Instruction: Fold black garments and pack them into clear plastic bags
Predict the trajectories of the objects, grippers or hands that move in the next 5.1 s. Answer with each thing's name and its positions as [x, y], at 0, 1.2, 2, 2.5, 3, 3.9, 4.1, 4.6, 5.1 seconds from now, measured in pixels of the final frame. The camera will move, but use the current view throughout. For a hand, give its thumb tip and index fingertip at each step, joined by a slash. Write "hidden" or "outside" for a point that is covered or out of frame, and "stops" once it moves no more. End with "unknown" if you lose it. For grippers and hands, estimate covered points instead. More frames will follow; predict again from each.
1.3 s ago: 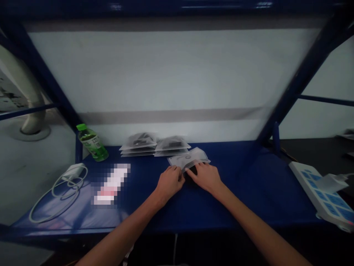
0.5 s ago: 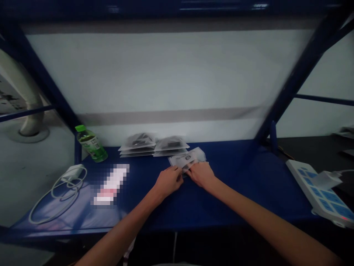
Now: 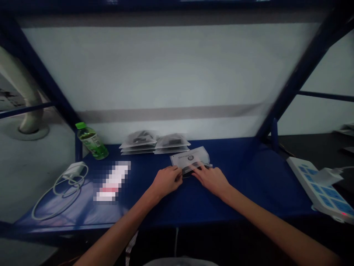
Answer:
frosted plastic bag with round logo: [190, 160] [192, 161] [185, 164] [183, 167] [183, 151] [173, 137] stops
left hand: [180, 176]/[179, 179] [175, 172]/[170, 180] [166, 174]/[162, 179] [174, 179]/[175, 163] [169, 161]/[180, 146] [187, 161]/[184, 144] [183, 178]/[181, 159] unknown
right hand: [194, 174]/[189, 164] [192, 180]/[187, 176] [198, 175]/[198, 179] [205, 180]/[201, 178] [205, 180]/[202, 176] [201, 178]/[198, 173] [196, 180]/[195, 165] unknown

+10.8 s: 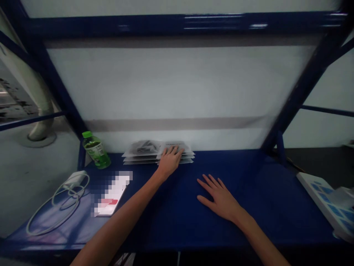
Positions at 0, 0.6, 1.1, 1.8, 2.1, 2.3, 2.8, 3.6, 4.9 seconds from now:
frosted plastic bag with round logo: [176, 148] [180, 180] [178, 180] [187, 176] [185, 176] [185, 177] [189, 176] [204, 175] [217, 158]
black garment: hidden hidden hidden hidden hidden [185, 182] [191, 185] [187, 215] [187, 197]
left hand: [180, 156]/[184, 149] [182, 194]/[190, 185] [195, 199]/[196, 197] [161, 180]/[164, 177] [180, 195]/[185, 189] [180, 192]/[185, 183] [190, 186]/[192, 178] [175, 236]/[189, 212] [171, 212]/[185, 200]
right hand: [200, 198]/[197, 180] [204, 198]/[198, 194] [202, 199]/[197, 200] [212, 191]/[208, 191] [209, 193]/[205, 193] [209, 193]/[202, 192] [208, 193]/[203, 192] [226, 185]/[215, 177] [217, 170]/[215, 166]

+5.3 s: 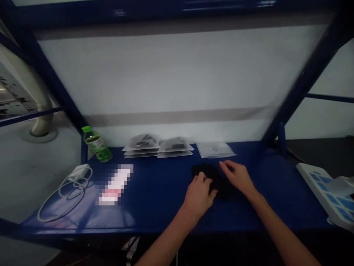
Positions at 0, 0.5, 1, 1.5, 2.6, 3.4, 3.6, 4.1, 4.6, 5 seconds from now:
black garment: [213, 181] [199, 182] [200, 181] [192, 178] [191, 180] [189, 196] [189, 196] [190, 195] [190, 190] [189, 190]
left hand: [215, 190]/[213, 184] [177, 183]/[174, 190] [192, 179]/[191, 170] [157, 172]/[154, 178] [156, 184]/[160, 184] [145, 218]/[153, 212] [149, 198]/[155, 191] [176, 172]/[179, 170] [174, 163]/[173, 159] [172, 191]/[174, 178]
right hand: [221, 164]/[221, 169] [214, 180]/[209, 178] [215, 177]/[211, 175] [217, 176]/[212, 174] [235, 186]/[232, 183] [252, 230]/[234, 220] [240, 206]/[229, 199] [225, 178]/[219, 176] [214, 160]/[214, 156] [202, 194]/[202, 177]

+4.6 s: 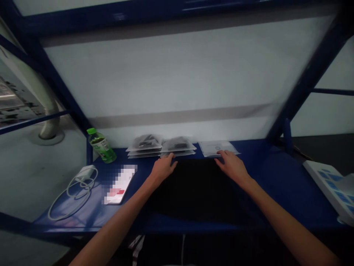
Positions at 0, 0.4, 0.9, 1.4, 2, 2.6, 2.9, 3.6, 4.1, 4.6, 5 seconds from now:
black garment: [194, 189] [192, 189] [194, 197] stops
frosted plastic bag: [178, 143] [178, 143] [178, 143] [178, 143] [179, 145] [187, 172] [187, 172] [190, 169] stops
black garment: hidden hidden hidden hidden hidden hidden hidden hidden [191, 173] [195, 177] [195, 179]
left hand: [177, 162]/[175, 158] [175, 190]/[177, 178] unknown
right hand: [217, 158]/[217, 154] [206, 193]/[206, 176] unknown

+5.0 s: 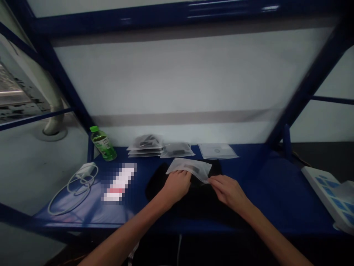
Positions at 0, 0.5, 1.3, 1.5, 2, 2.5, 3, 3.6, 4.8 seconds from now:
frosted plastic bag: [189, 169] [188, 170] [217, 149] stops
black garment: [194, 180] [188, 199] [188, 199] [188, 199] [198, 189] [215, 186] [215, 180] [198, 179] [186, 178]
left hand: [188, 181]/[192, 173] [172, 221]/[193, 199] unknown
right hand: [214, 184]/[206, 182] [213, 181]/[206, 175] [237, 152]/[234, 149] [236, 155]/[233, 152] [234, 160]/[230, 157] [233, 164]/[229, 162] [225, 176]/[220, 169] [221, 186]/[215, 177] [222, 181]/[216, 173]

